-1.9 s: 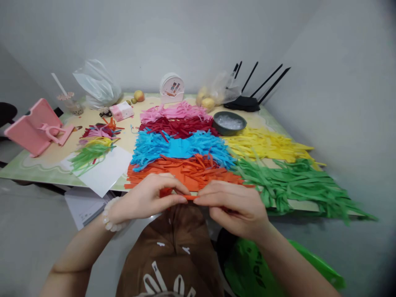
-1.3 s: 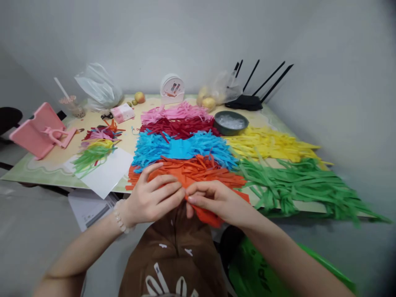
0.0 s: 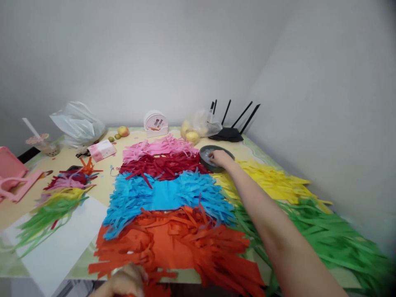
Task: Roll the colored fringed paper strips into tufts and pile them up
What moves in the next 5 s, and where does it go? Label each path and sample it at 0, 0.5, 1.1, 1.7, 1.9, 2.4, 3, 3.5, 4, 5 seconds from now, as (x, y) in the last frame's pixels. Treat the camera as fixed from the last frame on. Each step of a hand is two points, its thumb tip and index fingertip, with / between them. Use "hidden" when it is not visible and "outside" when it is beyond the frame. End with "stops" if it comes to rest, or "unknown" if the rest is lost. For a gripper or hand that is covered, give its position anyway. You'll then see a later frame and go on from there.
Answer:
orange fringed paper strip: hidden (148, 296) outside outside outside outside outside outside (21, 248) (27, 248)
right hand: (205, 155)/(206, 151) (192, 171)/(192, 169) outside outside outside outside outside outside (176, 217)/(173, 216) (182, 205)/(179, 205)

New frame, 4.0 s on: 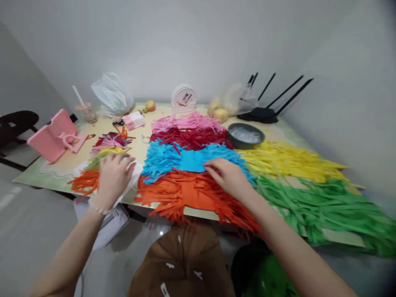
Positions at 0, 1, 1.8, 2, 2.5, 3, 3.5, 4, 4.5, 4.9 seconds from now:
blue fringed paper strip: (192, 161) (196, 160) (165, 136) (138, 125) (143, 157) (202, 211) (216, 218) (220, 219) (213, 208) (216, 204)
left hand: (135, 165)/(137, 163) (190, 166)/(192, 166) (150, 128)/(153, 130) (123, 120)/(126, 125) (136, 164)/(138, 162) (178, 209)/(186, 208) (167, 217)/(186, 228) (204, 224)/(191, 221) (198, 208)/(189, 208) (187, 197)/(199, 201)
right hand: (206, 171)/(202, 171) (207, 168)/(204, 168) (183, 162)/(184, 157) (197, 153)/(195, 144) (178, 187)/(182, 162) (239, 223)/(218, 219) (263, 229)/(244, 240) (283, 231)/(245, 242) (229, 212)/(236, 218) (247, 207)/(244, 209)

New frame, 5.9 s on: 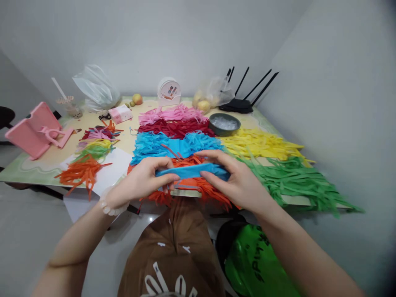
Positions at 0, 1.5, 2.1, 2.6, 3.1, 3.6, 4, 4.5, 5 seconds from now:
blue fringed paper strip: (189, 172) (186, 174) (184, 172) (186, 188) (186, 185) (183, 178) (185, 159) hidden hidden
left hand: (182, 177)/(172, 185) (174, 174)/(166, 175) (171, 176)/(171, 177) (181, 189)/(185, 193) (173, 183)/(182, 185) (176, 174)/(185, 170) (174, 169)/(180, 162) unknown
right hand: (203, 172)/(197, 164) (200, 174)/(202, 176) (200, 174)/(199, 176) (202, 189)/(188, 197) (192, 186)/(182, 177) (185, 177)/(180, 182) (188, 165)/(183, 166) (211, 118)/(212, 116) (209, 116)/(208, 118)

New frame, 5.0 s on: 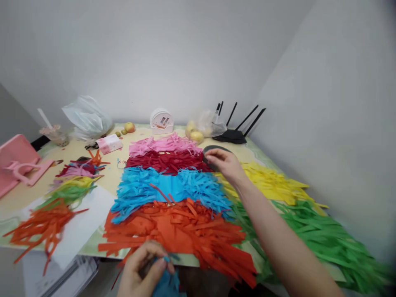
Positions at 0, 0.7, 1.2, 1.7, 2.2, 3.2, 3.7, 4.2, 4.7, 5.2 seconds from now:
blue fringed paper strip: hidden outside outside outside outside outside (25, 248) (35, 218) (53, 214) (53, 214)
right hand: (204, 156)/(203, 158) (153, 280)/(153, 276) (159, 280)/(158, 281) (161, 277)/(158, 275) (165, 272)/(169, 261) outside outside (160, 263)/(159, 259) (163, 168)/(164, 166) (181, 162)/(180, 161)

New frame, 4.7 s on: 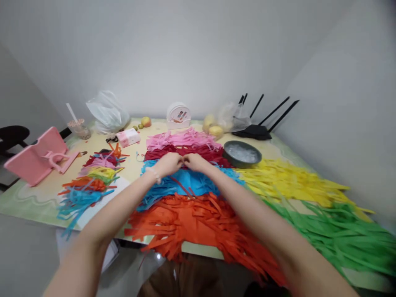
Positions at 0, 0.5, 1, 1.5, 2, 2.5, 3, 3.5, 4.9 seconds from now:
dark red fringed paper strip: (183, 153) (187, 155) (192, 155) (192, 156) (192, 156) (190, 155) (175, 137) (96, 121) (204, 276)
left hand: (179, 164)/(180, 164) (188, 168)/(186, 163) (190, 166)/(186, 164) (188, 164)/(187, 160) (188, 162)/(186, 159) (189, 158)/(187, 155) (161, 125)/(163, 124) (84, 99)/(84, 97) (172, 237)/(176, 238)
right hand: (183, 161)/(183, 159) (200, 156)/(199, 155) (196, 164)/(197, 161) (196, 164)/(196, 160) (197, 164)/(197, 160) (193, 160)/(193, 159) unknown

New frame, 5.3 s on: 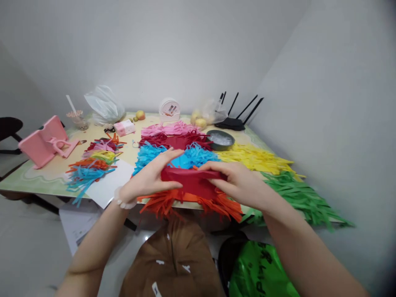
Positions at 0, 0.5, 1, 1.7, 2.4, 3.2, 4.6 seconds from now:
dark red fringed paper strip: (189, 182) (195, 184) (197, 189) (191, 191) (193, 191) (192, 182) (192, 194)
left hand: (176, 182)/(183, 160) (172, 184)/(180, 187) (188, 188)/(187, 192) (177, 187)/(185, 189) (183, 189)/(179, 193) (177, 181)/(178, 184) (179, 194)/(181, 200)
right hand: (213, 179)/(197, 178) (229, 190)/(208, 189) (228, 191)/(211, 203) (206, 190)/(199, 189) (215, 196)/(209, 198) (210, 186)/(204, 185) (210, 196)/(203, 199)

